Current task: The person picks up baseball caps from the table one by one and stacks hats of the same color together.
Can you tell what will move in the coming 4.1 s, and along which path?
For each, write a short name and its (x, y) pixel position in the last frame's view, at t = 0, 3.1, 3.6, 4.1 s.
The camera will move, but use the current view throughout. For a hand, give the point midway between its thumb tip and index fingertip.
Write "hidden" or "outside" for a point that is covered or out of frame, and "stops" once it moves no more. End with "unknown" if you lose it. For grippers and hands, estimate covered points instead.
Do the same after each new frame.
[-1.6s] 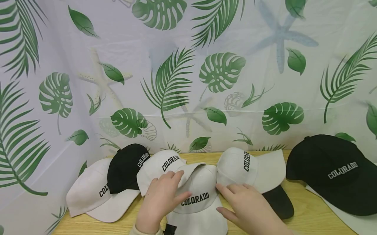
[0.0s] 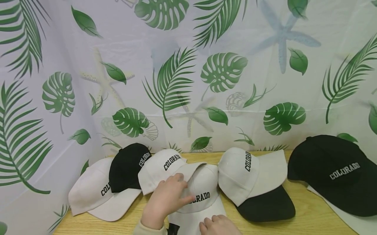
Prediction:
white Colorado baseball cap: (199, 200) (191, 211) stops
white Colorado baseball cap: (167, 167) (179, 164) stops
left hand: (197, 188) (175, 176) (170, 182) (170, 179)

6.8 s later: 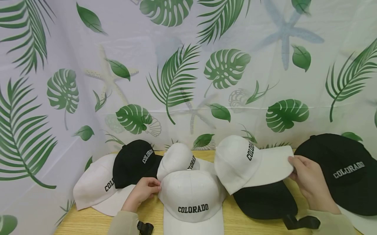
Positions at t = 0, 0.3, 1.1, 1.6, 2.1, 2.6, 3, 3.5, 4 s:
white Colorado baseball cap: (250, 163) (245, 158) (217, 157) (208, 166) (207, 165) (203, 165) (210, 179) (212, 188) (206, 190)
left hand: (170, 182) (171, 179) (201, 173) (201, 176) (196, 172) (189, 169) (189, 173) (188, 179) (182, 170)
right hand: (284, 154) (282, 150) (258, 152) (247, 158) (245, 157) (246, 158) (243, 157) (240, 160) (236, 163)

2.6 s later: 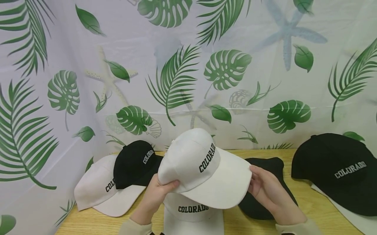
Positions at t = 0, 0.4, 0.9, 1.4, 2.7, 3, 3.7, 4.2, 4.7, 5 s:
white Colorado baseball cap: (203, 168) (210, 182) (211, 191) (205, 193) (193, 202) (192, 202) (191, 203) stops
left hand: (187, 172) (187, 176) (186, 182) (181, 173) (173, 181) (172, 183) (168, 185) (169, 182) stops
right hand: (246, 161) (243, 161) (240, 164) (235, 167) (227, 182) (226, 179) (225, 178) (224, 179) (225, 179) (226, 181)

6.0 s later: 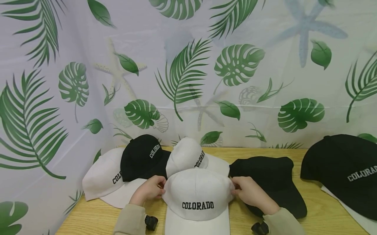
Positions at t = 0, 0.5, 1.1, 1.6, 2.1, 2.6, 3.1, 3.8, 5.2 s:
white Colorado baseball cap: (197, 202) (197, 202) (198, 203) (198, 203) (199, 203) (199, 204) (171, 212) hidden hidden
white Colorado baseball cap: (193, 156) (193, 156) (194, 156) (197, 153) (206, 143) (211, 130) (207, 184) (199, 203) (198, 203)
left hand: (173, 184) (173, 174) (179, 158) (187, 149) (195, 138) (184, 127) (175, 145) (183, 168) (173, 187)

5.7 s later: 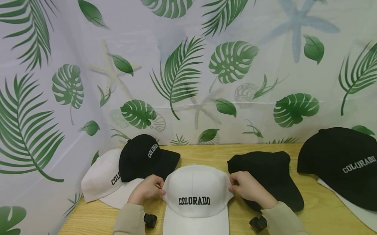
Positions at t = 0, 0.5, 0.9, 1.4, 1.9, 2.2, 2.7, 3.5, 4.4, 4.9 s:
left hand: (171, 186) (176, 174) (186, 172) (186, 173) (183, 174) (183, 176) (183, 178) (179, 172) stops
right hand: (233, 181) (224, 173) (210, 185) (208, 191) (198, 233) (199, 232) (204, 228) (201, 223) (217, 210) (247, 202)

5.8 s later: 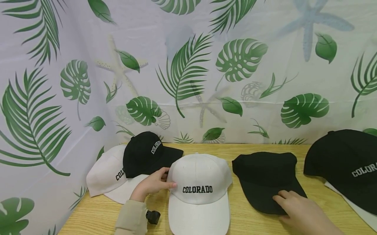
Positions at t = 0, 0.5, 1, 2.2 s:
black baseball cap: (269, 181) (269, 183) (269, 193) (275, 198)
right hand: (275, 204) (275, 207) (274, 218) (274, 226)

